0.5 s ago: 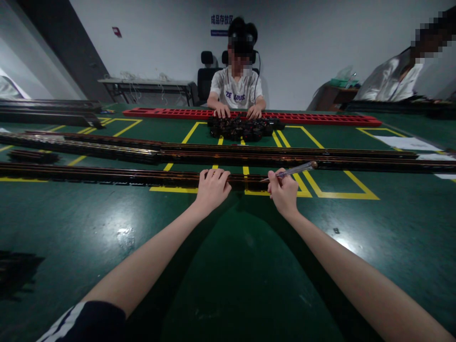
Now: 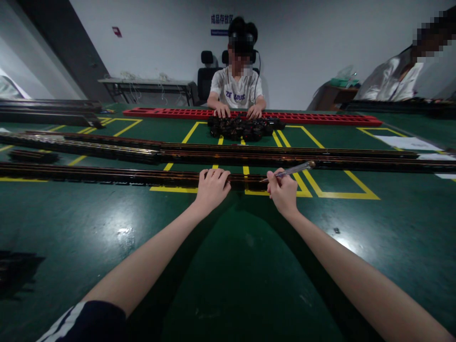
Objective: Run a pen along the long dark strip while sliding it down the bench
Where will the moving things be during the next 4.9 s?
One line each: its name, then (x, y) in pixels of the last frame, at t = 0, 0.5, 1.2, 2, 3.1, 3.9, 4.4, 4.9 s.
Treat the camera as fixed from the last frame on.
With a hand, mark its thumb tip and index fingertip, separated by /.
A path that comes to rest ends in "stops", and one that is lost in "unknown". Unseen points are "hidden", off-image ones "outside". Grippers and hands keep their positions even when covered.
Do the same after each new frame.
left hand: (228, 181)/(230, 175) (226, 180)/(229, 174) (223, 180)/(229, 172) (217, 179)/(227, 171) (231, 183)/(231, 173) stops

